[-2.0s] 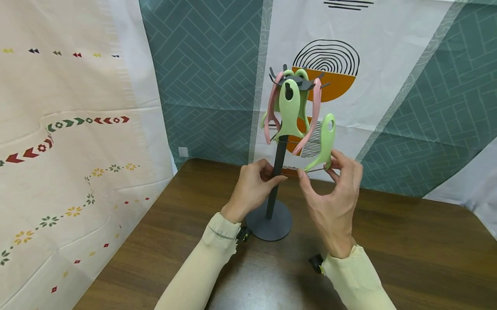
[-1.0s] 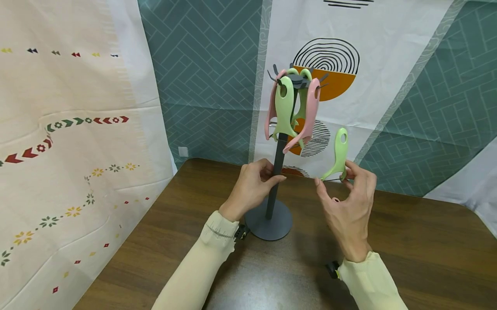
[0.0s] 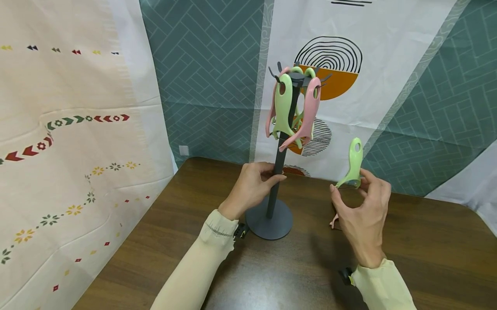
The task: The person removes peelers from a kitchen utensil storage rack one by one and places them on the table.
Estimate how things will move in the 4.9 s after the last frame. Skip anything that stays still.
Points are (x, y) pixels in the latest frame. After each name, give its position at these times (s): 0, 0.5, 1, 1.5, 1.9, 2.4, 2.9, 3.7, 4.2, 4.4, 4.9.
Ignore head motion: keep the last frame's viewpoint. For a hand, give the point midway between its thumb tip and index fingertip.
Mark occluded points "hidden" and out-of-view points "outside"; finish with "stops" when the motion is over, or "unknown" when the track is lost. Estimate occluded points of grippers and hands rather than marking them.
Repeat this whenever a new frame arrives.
green peeler: (354, 165) (359, 170) (364, 174) (367, 179) (371, 181) (371, 185) (369, 190) (370, 195) (366, 200) (364, 202) (364, 206)
right hand: (344, 179) (350, 184) (357, 187) (361, 191) (365, 194) (367, 199) (366, 203) (368, 209) (366, 214) (365, 215) (363, 217)

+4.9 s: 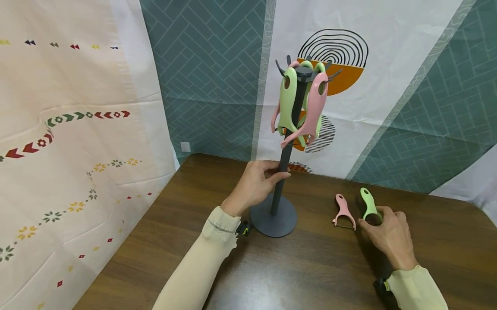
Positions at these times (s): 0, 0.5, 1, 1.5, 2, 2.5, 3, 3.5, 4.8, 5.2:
right hand: (367, 215) (366, 218) (365, 220) (365, 220) (371, 220) (361, 213) (349, 212) (336, 202) (320, 162) (315, 154)

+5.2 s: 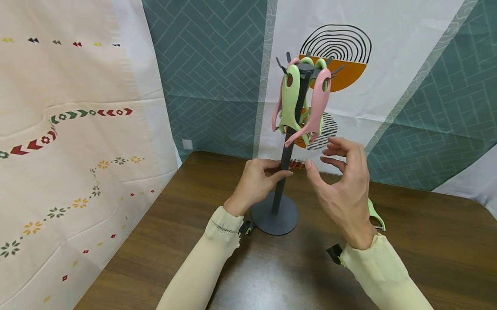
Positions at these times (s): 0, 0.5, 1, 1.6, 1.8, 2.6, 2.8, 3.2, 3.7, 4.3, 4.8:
pink peeler: (318, 107) (318, 107) (318, 107) (315, 106) (316, 107) (319, 107) (319, 108) (322, 110) (323, 109) (329, 107) (334, 106)
right hand: (317, 151) (311, 143) (305, 137) (296, 132) (296, 130) (302, 131) (304, 133) (309, 135) (310, 133) (317, 130) (320, 129)

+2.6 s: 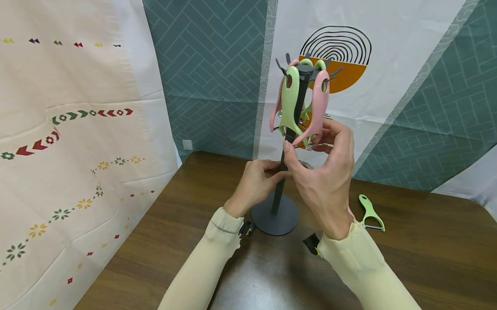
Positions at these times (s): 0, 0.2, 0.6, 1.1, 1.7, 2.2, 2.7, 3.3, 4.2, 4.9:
pink peeler: (318, 108) (319, 109) (322, 111) (323, 110) (329, 108) (333, 107) (341, 108) (352, 119) (360, 135) (370, 146)
right hand: (302, 133) (304, 134) (309, 137) (310, 135) (317, 131) (319, 130) (324, 132) (335, 140) (347, 154) (356, 163)

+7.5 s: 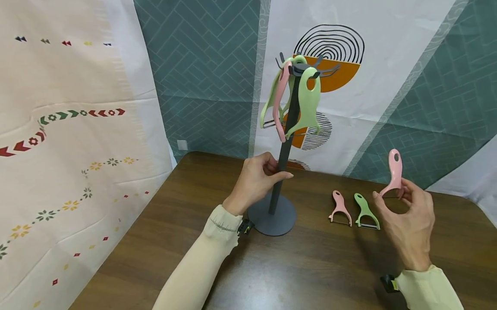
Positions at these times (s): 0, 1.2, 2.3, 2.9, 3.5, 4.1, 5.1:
pink peeler: (395, 174) (394, 184) (394, 194) (394, 198) (390, 201) (388, 203) (387, 210)
right hand: (387, 188) (391, 197) (394, 207) (394, 210) (392, 213) (391, 215) (393, 220)

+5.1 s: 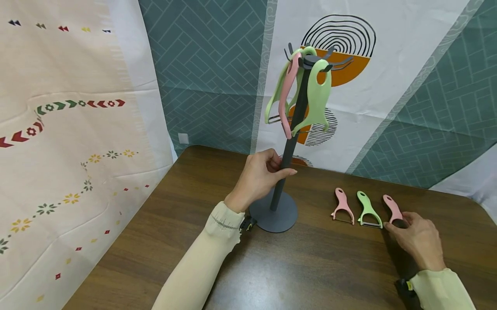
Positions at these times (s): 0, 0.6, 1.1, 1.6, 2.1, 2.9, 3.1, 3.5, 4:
right hand: (397, 220) (396, 221) (396, 220) (404, 210) (397, 196) (374, 181) (369, 177) (359, 170) (349, 159)

